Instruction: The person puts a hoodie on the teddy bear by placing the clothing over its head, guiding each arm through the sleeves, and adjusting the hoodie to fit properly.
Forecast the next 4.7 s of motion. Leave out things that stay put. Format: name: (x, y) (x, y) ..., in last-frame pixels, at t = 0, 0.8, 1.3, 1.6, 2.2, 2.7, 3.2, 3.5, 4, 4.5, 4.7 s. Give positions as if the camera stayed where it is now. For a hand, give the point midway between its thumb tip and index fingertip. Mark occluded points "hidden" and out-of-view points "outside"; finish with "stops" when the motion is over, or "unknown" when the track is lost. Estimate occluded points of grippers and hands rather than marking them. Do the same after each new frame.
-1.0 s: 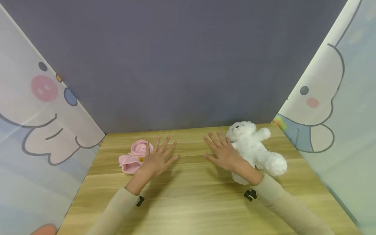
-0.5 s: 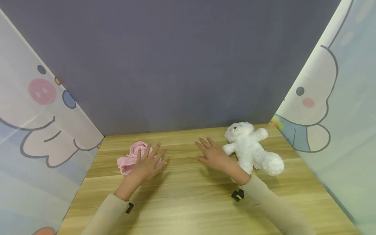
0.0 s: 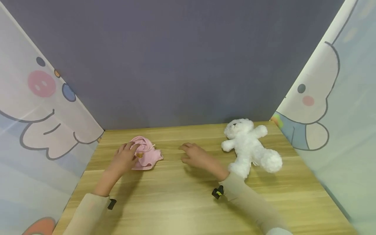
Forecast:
small pink hoodie: (144, 155) (139, 155) (138, 155) (138, 154) (138, 155) (138, 154) (139, 153) (138, 153) (142, 150) (155, 146) (161, 143)
left hand: (135, 153) (122, 162) (123, 166) (123, 166) (124, 168) (126, 167) (125, 165) (122, 163) (129, 157) (140, 155) (146, 152)
right hand: (178, 155) (146, 158) (142, 164) (144, 165) (146, 167) (146, 167) (146, 162) (145, 161) (150, 155) (163, 142) (166, 135)

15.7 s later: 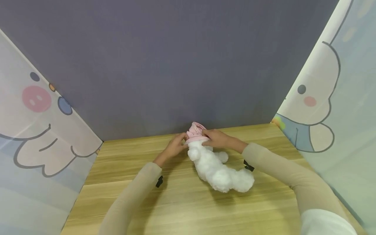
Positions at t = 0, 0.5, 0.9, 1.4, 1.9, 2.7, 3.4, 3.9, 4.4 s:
small pink hoodie: (196, 133) (196, 133) (195, 133) (197, 131) (194, 132) (190, 131) (191, 130) (188, 129) (188, 132)
white teddy bear: (209, 163) (207, 164) (206, 163) (206, 163) (207, 160) (200, 156) (195, 158) (191, 159) (190, 160)
left hand: (187, 145) (186, 142) (186, 143) (191, 139) (185, 145) (181, 146) (178, 146) (183, 142) (183, 146)
right hand: (203, 143) (203, 143) (200, 140) (198, 139) (198, 135) (204, 140) (203, 142) (191, 139) (190, 144)

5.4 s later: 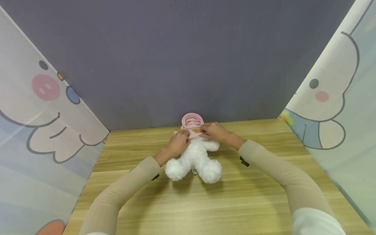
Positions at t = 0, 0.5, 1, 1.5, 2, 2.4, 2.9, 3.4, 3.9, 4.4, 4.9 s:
small pink hoodie: (193, 127) (188, 127) (188, 127) (188, 127) (188, 127) (185, 127) (183, 125) (185, 127) (188, 127) (187, 130) (192, 129)
white teddy bear: (194, 153) (192, 154) (191, 153) (191, 154) (189, 153) (186, 154) (179, 155) (183, 156) (192, 154) (195, 155) (196, 155)
left hand: (187, 141) (183, 141) (183, 141) (183, 141) (181, 142) (177, 141) (177, 134) (179, 136) (188, 149) (187, 151) (184, 150)
right hand: (201, 134) (203, 134) (203, 132) (202, 133) (204, 133) (199, 132) (195, 133) (200, 136) (198, 136) (197, 141) (204, 145)

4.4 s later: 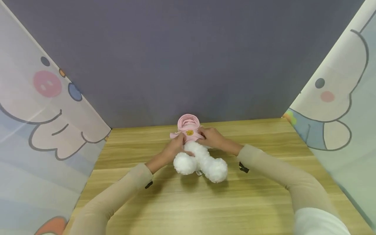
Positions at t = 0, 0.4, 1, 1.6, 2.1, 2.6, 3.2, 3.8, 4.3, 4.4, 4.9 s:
small pink hoodie: (189, 129) (194, 128) (192, 131) (194, 134) (189, 134) (189, 134) (191, 135) (194, 137) stops
left hand: (189, 151) (186, 149) (186, 154) (186, 149) (178, 146) (180, 153) (184, 156) (187, 153) (183, 157) (182, 157) (182, 149)
right hand: (199, 140) (206, 144) (200, 149) (205, 148) (206, 143) (206, 144) (209, 144) (210, 148) (211, 148) (212, 149) (213, 151)

